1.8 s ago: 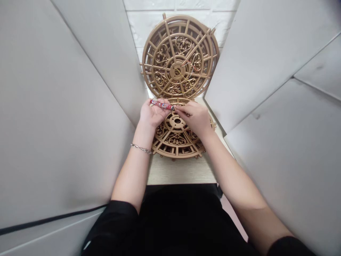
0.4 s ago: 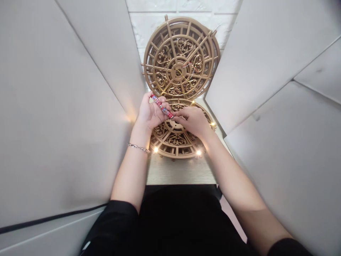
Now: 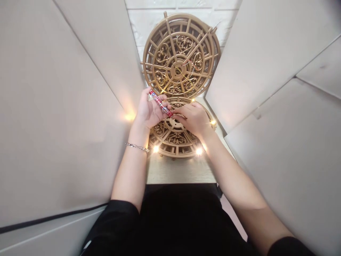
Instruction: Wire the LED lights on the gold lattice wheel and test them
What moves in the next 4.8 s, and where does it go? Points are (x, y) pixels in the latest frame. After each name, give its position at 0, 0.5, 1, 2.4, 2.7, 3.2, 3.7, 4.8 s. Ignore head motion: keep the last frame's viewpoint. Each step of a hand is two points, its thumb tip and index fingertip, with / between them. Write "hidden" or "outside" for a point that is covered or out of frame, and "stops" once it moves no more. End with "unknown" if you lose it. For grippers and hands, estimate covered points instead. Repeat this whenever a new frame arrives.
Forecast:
thin red lead wire: (175, 114) (183, 104) (195, 102) (189, 101) (174, 111) (174, 110) (176, 110) (183, 104)
left hand: (150, 88)/(162, 95) (149, 90)/(156, 98) (143, 91)/(150, 98) (144, 92)/(149, 98) (149, 92)/(152, 99) (152, 92)/(154, 99) (152, 92)/(154, 101) (144, 92)/(149, 99)
right hand: (173, 116)/(172, 115) (182, 104)/(181, 108) (199, 103)/(192, 101) (189, 96)/(188, 102) (171, 115)/(173, 117) (172, 114)/(172, 115) (174, 112)/(173, 113) (181, 104)/(180, 111)

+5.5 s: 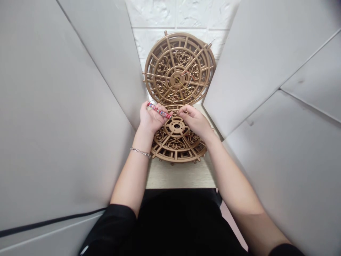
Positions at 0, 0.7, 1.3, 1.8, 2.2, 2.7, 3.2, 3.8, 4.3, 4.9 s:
thin red lead wire: (180, 112) (175, 116) (176, 124) (184, 109) (191, 107) (180, 115) (180, 115) (179, 116) (180, 117) (179, 113)
left hand: (149, 101)/(154, 107) (149, 101)/(153, 107) (149, 100)/(154, 107) (149, 100)/(154, 107) (150, 100)/(155, 107) (151, 99)/(155, 106) (152, 98)/(157, 105) (152, 97)/(156, 105) (153, 98)/(158, 104) (156, 95)/(160, 102)
right hand: (180, 113)/(180, 116) (174, 118)/(175, 120) (175, 126)/(179, 129) (180, 113)/(179, 110) (187, 107)/(186, 101) (174, 120)/(174, 116) (174, 118)/(172, 115) (174, 118)/(171, 115) (175, 119)/(172, 116) (176, 114)/(174, 112)

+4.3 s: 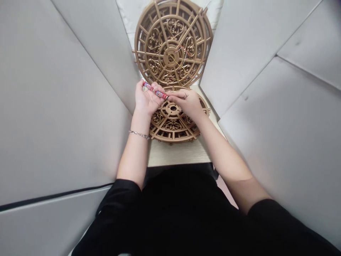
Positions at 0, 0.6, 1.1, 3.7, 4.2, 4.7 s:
pair of red batteries: (155, 90) (157, 87) (161, 74) (151, 97) (149, 95) (149, 94)
left hand: (145, 78)/(150, 84) (147, 75)/(152, 81) (151, 56)/(156, 65) (140, 83)/(144, 89) (140, 83)/(144, 90) (139, 84)/(142, 92)
right hand: (168, 98)/(165, 96) (169, 93)/(167, 92) (174, 91)/(170, 89) unknown

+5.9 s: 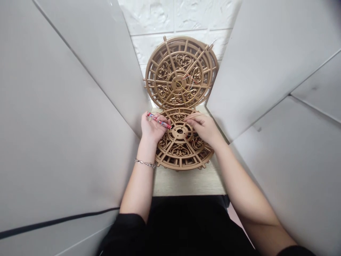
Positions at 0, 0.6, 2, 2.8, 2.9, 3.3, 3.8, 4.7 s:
pair of red batteries: (159, 121) (160, 121) (162, 121) (165, 124) (166, 125) (157, 120) stops
thin red lead wire: (188, 119) (203, 109) (176, 133) (176, 135) (176, 135) (191, 119) (201, 121) (194, 117)
left hand: (149, 111)/(154, 118) (150, 111)/(155, 118) (151, 110)/(155, 118) (158, 108)/(162, 120) (160, 108)/(165, 119) (146, 110)/(151, 117) (143, 117)/(148, 118) (146, 115)/(150, 118)
right hand: (187, 121)/(184, 122) (210, 105)/(205, 109) (176, 134)/(178, 136) (174, 137)/(175, 134) (175, 138)/(175, 133) (189, 117)/(192, 122) (204, 119)/(208, 120) (196, 111)/(192, 120)

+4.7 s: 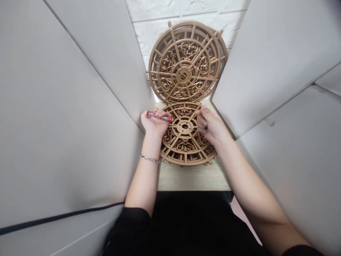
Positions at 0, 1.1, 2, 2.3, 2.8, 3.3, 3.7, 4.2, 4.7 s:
thin red lead wire: (200, 110) (202, 112) (199, 124) (200, 123) (200, 122) (202, 116) (204, 112) (195, 121) (197, 123)
right hand: (202, 104)/(198, 114) (204, 114)/(198, 111) (199, 122)/(203, 122) (200, 122)/(202, 125) (200, 121)/(203, 124) (222, 99)/(200, 108) (205, 111)/(202, 109) (197, 123)/(190, 119) (199, 126)/(197, 126)

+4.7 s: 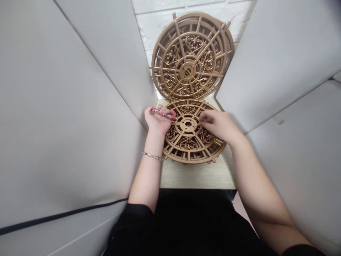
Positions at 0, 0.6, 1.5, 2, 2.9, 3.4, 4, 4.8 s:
pair of red batteries: (164, 114) (163, 113) (163, 114) (164, 114) (167, 114) (167, 114) (170, 114) (173, 114)
thin red lead wire: (201, 120) (199, 121) (195, 119) (209, 104) (194, 115) (188, 121) (186, 124) (186, 124)
left hand: (153, 106)/(157, 109) (153, 106)/(157, 109) (153, 106)/(157, 108) (153, 106)/(157, 109) (156, 104)/(161, 109) (156, 105)/(161, 108) (161, 103)/(164, 107) (165, 101)/(167, 108)
right hand: (203, 123)/(200, 123) (203, 124)/(198, 124) (195, 120)/(191, 120) (211, 103)/(207, 105) (194, 116)/(191, 117) (189, 122)/(186, 123) (185, 126)/(185, 127) (185, 127)/(185, 127)

